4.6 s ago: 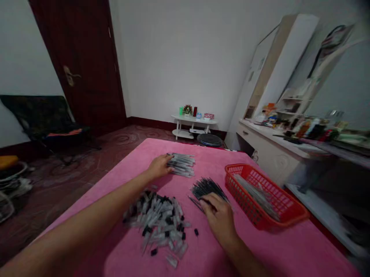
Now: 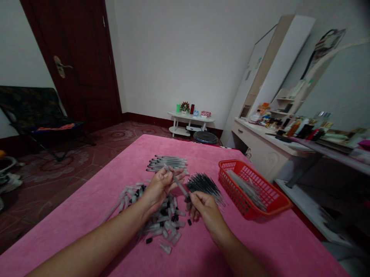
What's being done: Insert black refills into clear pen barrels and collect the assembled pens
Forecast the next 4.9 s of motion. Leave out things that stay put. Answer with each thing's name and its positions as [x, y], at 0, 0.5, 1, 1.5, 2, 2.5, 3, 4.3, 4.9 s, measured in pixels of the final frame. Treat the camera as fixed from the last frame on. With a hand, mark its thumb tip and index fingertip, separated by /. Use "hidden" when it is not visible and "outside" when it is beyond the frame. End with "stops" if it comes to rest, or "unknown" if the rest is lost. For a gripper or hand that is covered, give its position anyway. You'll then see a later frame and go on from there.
thin black stick tool: [194, 201] [198, 197] [196, 196] [196, 196] [196, 196] [196, 202] [195, 208] [200, 195] [253, 172]
clear pen barrel: [179, 184] [180, 184] [180, 184] [180, 184] [180, 185] [176, 182] [174, 179] [180, 180] [239, 164]
left hand: [176, 173]/[172, 171] [177, 174]/[173, 173] [177, 174]/[173, 174] [177, 175]/[173, 174] [177, 176]/[173, 174] [171, 169]/[167, 168] [169, 168]/[166, 168] [176, 172]/[173, 173] [161, 173]/[167, 171]
right hand: [191, 193]/[188, 205] [190, 196]/[191, 204] [189, 196]/[191, 202] [191, 193]/[189, 204] [188, 198]/[189, 199] [187, 205]/[188, 211] [184, 207]/[185, 215] [194, 196]/[195, 185] [246, 172]/[248, 171]

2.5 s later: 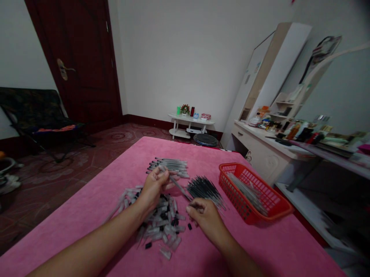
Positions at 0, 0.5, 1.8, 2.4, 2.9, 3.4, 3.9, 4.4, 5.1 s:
thin black stick tool: [196, 206] [196, 212] [201, 198] [253, 176] [244, 176] [196, 200] [199, 204] [192, 209] [194, 204]
clear pen barrel: [176, 185] [174, 182] [180, 183] [239, 167] [236, 181] hidden hidden hidden hidden
clear pen barrel: hidden hidden hidden [172, 176] [173, 179] [186, 186] [185, 196] [176, 180] [181, 188]
left hand: [171, 172]/[168, 171] [169, 171]/[167, 171] [176, 175]/[173, 176] [161, 176]/[167, 174] [164, 180]/[166, 181] [177, 194]/[187, 194] [170, 197]/[174, 199] [171, 170]/[169, 168] [177, 177]/[173, 175]
right hand: [187, 208]/[188, 215] [184, 211]/[186, 219] [194, 200]/[195, 188] [247, 175]/[249, 175] [239, 175]/[237, 174] [194, 203]/[190, 201] [194, 205]/[197, 214] [184, 213]/[183, 216] [192, 199]/[189, 210]

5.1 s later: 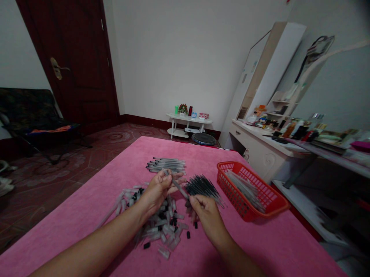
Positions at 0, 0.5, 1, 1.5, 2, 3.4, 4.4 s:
thin black stick tool: [193, 203] [194, 200] [197, 202] [196, 205] [194, 207] [198, 195] [234, 179]
clear pen barrel: [179, 187] [179, 188] [179, 190] [179, 189] [174, 187] [181, 185] [232, 184]
right hand: [190, 198]/[188, 208] [187, 203]/[189, 202] [190, 201]/[188, 206] [189, 200]/[188, 208] [189, 213]/[190, 213] [192, 202]/[189, 193] [228, 179]/[225, 177]

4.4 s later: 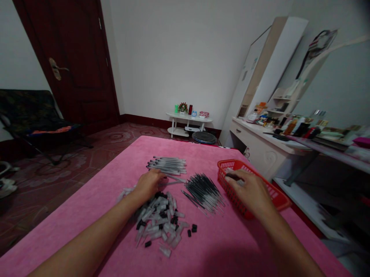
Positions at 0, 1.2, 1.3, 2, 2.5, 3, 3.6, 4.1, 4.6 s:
thin black stick tool: [234, 177] hidden hidden hidden hidden hidden hidden hidden [190, 209]
clear pen barrel: hidden [185, 193] [185, 195] [185, 195] [185, 195] [185, 196] [185, 199] [183, 195] [169, 177]
right hand: [228, 177]/[226, 176] [193, 197]/[194, 208] [192, 196]/[192, 208] [191, 197]/[190, 208] [191, 197]/[190, 209] [191, 197]/[190, 208] [190, 199]/[190, 211] [199, 203]/[193, 204] [186, 215]/[185, 214]

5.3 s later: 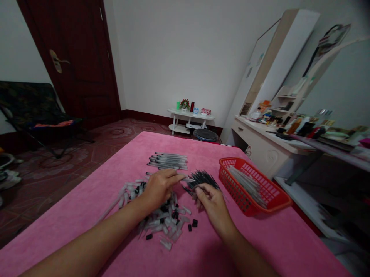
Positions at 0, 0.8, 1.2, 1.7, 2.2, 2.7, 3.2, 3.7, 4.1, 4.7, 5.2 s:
thin black stick tool: hidden hidden hidden hidden hidden [197, 196] [198, 199] [197, 201] [194, 204] [195, 203] hidden
clear pen barrel: [184, 182] [180, 183] [181, 184] [182, 186] [181, 186] [182, 186] [181, 186] [181, 187] [177, 182] [178, 181] [172, 171]
left hand: [176, 183]/[184, 177] [180, 176]/[176, 173] [181, 177]/[177, 174] [181, 178]/[178, 175] [180, 177]/[177, 175] [180, 177]/[177, 174] [180, 177]/[177, 175] [183, 178]/[178, 177] [176, 171]/[172, 171] [181, 176]/[176, 175] [173, 166]/[169, 167]
right hand: [196, 189]/[193, 193] [191, 192]/[191, 203] [192, 192]/[190, 203] [191, 196]/[190, 202] [191, 196]/[190, 202] [190, 198]/[190, 200] [190, 198]/[189, 203] [190, 202]/[193, 207] [192, 207]/[192, 209] [190, 205]/[193, 205] [203, 194]/[204, 187]

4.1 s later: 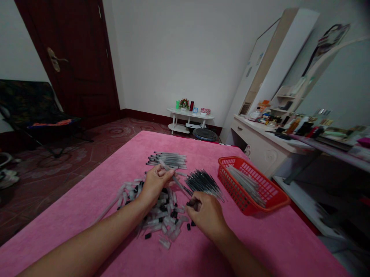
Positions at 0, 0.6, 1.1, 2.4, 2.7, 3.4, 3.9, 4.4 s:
clear pen barrel: [176, 181] [177, 180] [171, 170] hidden hidden hidden hidden hidden
clear pen barrel: hidden hidden hidden [185, 186] [189, 191] [164, 171] [178, 181] [180, 183]
left hand: [176, 170]/[171, 170] [181, 175]/[176, 174] [172, 165]/[168, 166] [173, 184]/[183, 184] [182, 190]/[188, 188] [166, 163]/[166, 164] [177, 174]/[175, 170] [179, 175]/[175, 172]
right hand: [191, 206]/[191, 208] [189, 204]/[192, 204] [202, 193]/[204, 186] [195, 197]/[192, 182] [195, 192]/[196, 204] [191, 204]/[191, 203] [189, 193]/[186, 202] [188, 195]/[187, 203]

